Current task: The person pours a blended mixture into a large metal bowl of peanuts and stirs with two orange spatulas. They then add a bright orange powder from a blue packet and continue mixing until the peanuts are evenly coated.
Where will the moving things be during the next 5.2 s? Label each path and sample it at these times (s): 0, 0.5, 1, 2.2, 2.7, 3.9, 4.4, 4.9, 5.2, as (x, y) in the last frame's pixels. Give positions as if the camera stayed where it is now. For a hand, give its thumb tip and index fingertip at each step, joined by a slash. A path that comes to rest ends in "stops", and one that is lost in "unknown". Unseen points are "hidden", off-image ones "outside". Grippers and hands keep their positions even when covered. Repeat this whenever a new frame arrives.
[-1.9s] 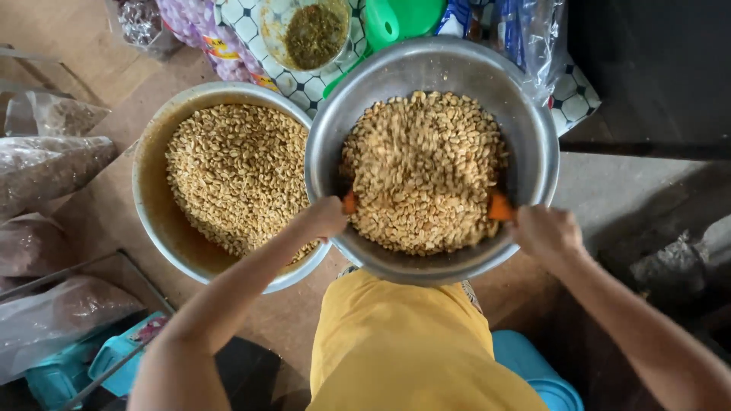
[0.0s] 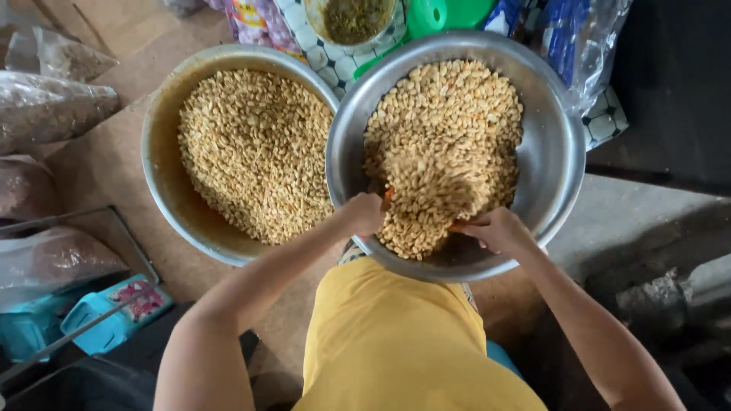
orange spatula with wooden handle: (386, 199) (376, 188) (373, 131) (402, 142) (404, 146) (348, 153) stops
orange spatula with wooden handle: (463, 226) (491, 218) (524, 182) (502, 140) (493, 133) (557, 185) stops
blue seasoning packet: (563, 40) (563, 40) (563, 40) (563, 40) (563, 40) (563, 40) (580, 7) outside outside
clear plastic bag: (594, 51) (594, 51) (594, 51) (594, 51) (594, 51) outside (584, 17) (606, 8) (634, 24)
left hand: (382, 219)/(373, 222) (340, 212)/(341, 190) (370, 156)/(373, 153) (390, 160)/(402, 144) (381, 171)/(390, 161) (531, 63)/(506, 45) (623, 50)/(565, 11) outside outside
right hand: (468, 228)/(485, 247) (538, 201)/(534, 196) (533, 205)/(549, 216) (528, 148)/(529, 132) (524, 152)/(519, 151) (574, 34)/outside (578, 18)/(590, 15) outside outside

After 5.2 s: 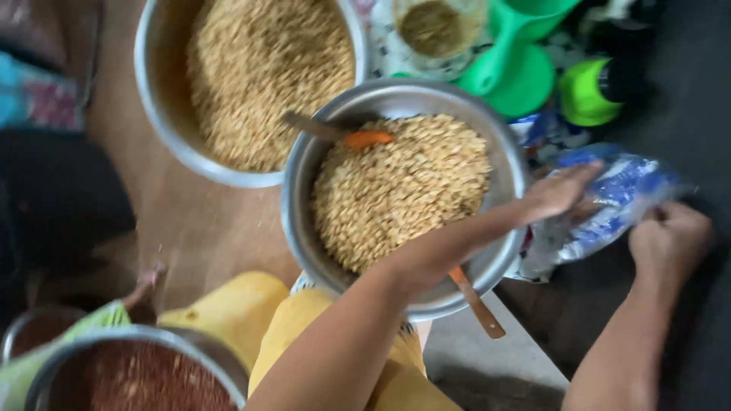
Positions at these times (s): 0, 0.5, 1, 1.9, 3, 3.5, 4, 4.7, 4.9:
blue seasoning packet: (614, 194) (704, 219) (684, 394) (596, 278) hidden hidden outside (196, 103) (226, 113)
clear plastic bag: (600, 211) (702, 218) (637, 170) (537, 203) (537, 203) (537, 203) (537, 203) (537, 203) hidden
left hand: (601, 162)/(599, 165) (630, 165)/(654, 190) (547, 119)/(554, 126) (544, 253)/(558, 257) unknown
right hand: (632, 201)/(649, 202) outside/(730, 242) outside (677, 330)/(705, 309) unknown

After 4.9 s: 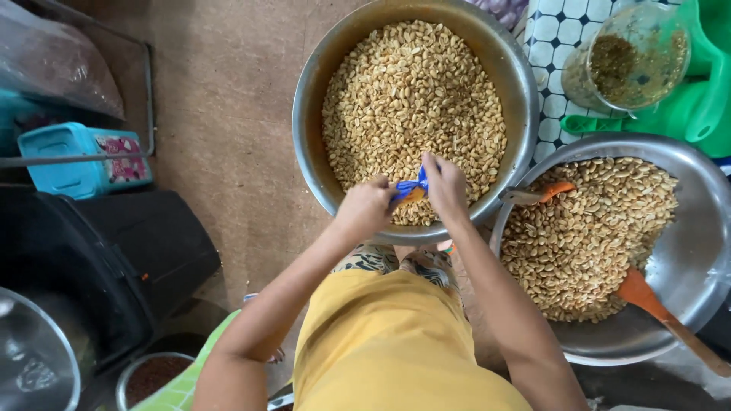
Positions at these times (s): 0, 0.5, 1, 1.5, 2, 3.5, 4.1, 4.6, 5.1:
blue seasoning packet: (411, 188) (385, 176) (443, 172) (451, 110) (472, 146) (453, 162) (442, 136) (503, 127) (659, 176)
left hand: (401, 208)/(397, 199) (393, 179)/(389, 192) (422, 130)/(416, 141) (350, 192)/(349, 185) (362, 222)/(363, 215) (434, 169)/(460, 191) (408, 158)/(432, 187) (432, 152)/(422, 179) (523, 205)/(519, 195)
right hand: (424, 157)/(422, 178) (451, 161)/(442, 152) (427, 192)/(452, 179) (433, 142)/(453, 135) (456, 170)/(475, 165) (456, 153)/(474, 158) (456, 154)/(465, 145) (524, 153)/(517, 163) outside

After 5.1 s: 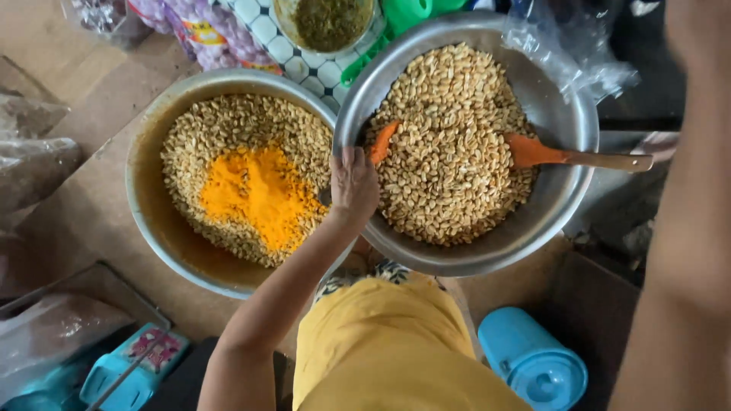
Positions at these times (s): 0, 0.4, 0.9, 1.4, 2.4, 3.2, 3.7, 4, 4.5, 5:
orange spatula with wooden handle: (378, 148) (381, 153) (354, 181) (170, 206) (224, 217) (182, 186) (184, 183) (219, 178) (231, 169) (225, 159)
orange spatula with wooden handle: (574, 158) (556, 169) (581, 165) (293, 222) (309, 230) (339, 234) (328, 225) (299, 204) (310, 189) (320, 179)
blue seasoning packet: (436, 64) outside hidden hidden hidden hidden hidden hidden hidden hidden
left hand: (370, 179)/(365, 171) (377, 172)/(368, 164) (331, 231)/(335, 203) (168, 239)/(165, 235) (204, 240)/(206, 233) (179, 210)/(185, 209) (170, 214)/(173, 204) (205, 203)/(213, 199) (218, 201)/(216, 198) (213, 182)/(217, 183)
right hand: (662, 13)/(663, 4) (569, 175)/(590, 157) (590, 203)/(603, 200) (295, 241)/(301, 248) (314, 244)/(326, 247) (335, 266)/(340, 271) (328, 261)/(337, 256) (302, 225)/(309, 234) (316, 219)/(314, 228) (331, 209)/(331, 202)

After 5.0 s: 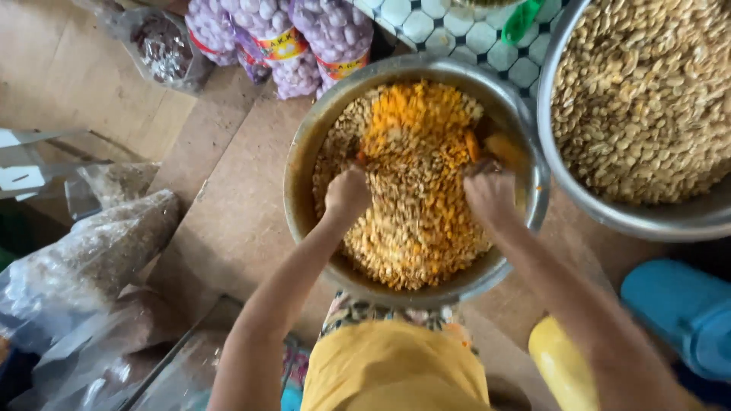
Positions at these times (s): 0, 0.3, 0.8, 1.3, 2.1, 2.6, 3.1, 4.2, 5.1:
orange spatula with wooden handle: (360, 161) (349, 189) (364, 195) (372, 182) (349, 144) (303, 219) (345, 216) (344, 222) (357, 248)
orange spatula with wooden handle: (474, 154) (485, 198) (462, 196) (458, 187) (434, 131) (522, 231) (483, 236) (473, 246) (455, 266)
left hand: (357, 188)/(356, 189) (337, 229)/(337, 222) (352, 224)/(357, 209) (354, 215)/(365, 187) (344, 168)/(341, 171) (298, 241)/(296, 243) (337, 250)/(331, 242) (348, 237)/(349, 237) (356, 261)/(352, 263)
right hand: (491, 186)/(489, 177) (507, 213)/(513, 203) (467, 201)/(474, 191) (467, 198)/(469, 185) (459, 150)/(458, 146) (527, 259)/(534, 251) (493, 282)/(494, 286) (473, 253)/(473, 256) (454, 274)/(457, 277)

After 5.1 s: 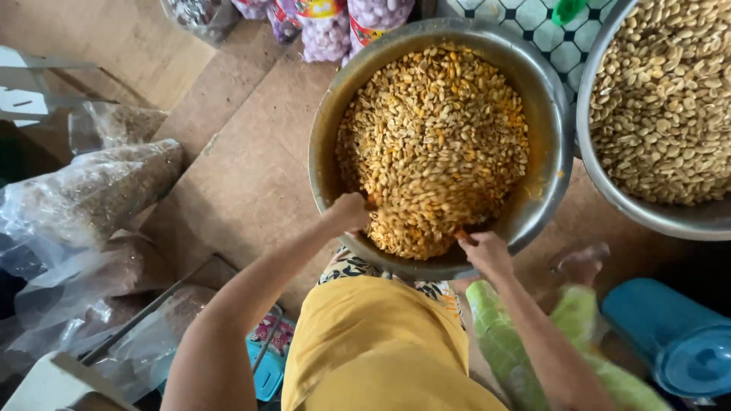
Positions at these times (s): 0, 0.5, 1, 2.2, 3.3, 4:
orange spatula with wooden handle: (369, 205) (351, 196) (348, 167) (376, 173) (335, 140) (371, 126)
orange spatula with wooden handle: (463, 236) (474, 231) (506, 226) (474, 200) (535, 180) (509, 148)
left hand: (366, 218)/(361, 221) (353, 207)/(351, 210) (331, 208)/(329, 208) (371, 193)/(369, 191) (328, 175)/(321, 171) (366, 158)/(370, 118)
right hand: (461, 243)/(462, 247) (487, 251)/(494, 252) (510, 240)/(519, 240) (473, 207)/(481, 219) (539, 216)/(544, 217) (512, 169)/(514, 172)

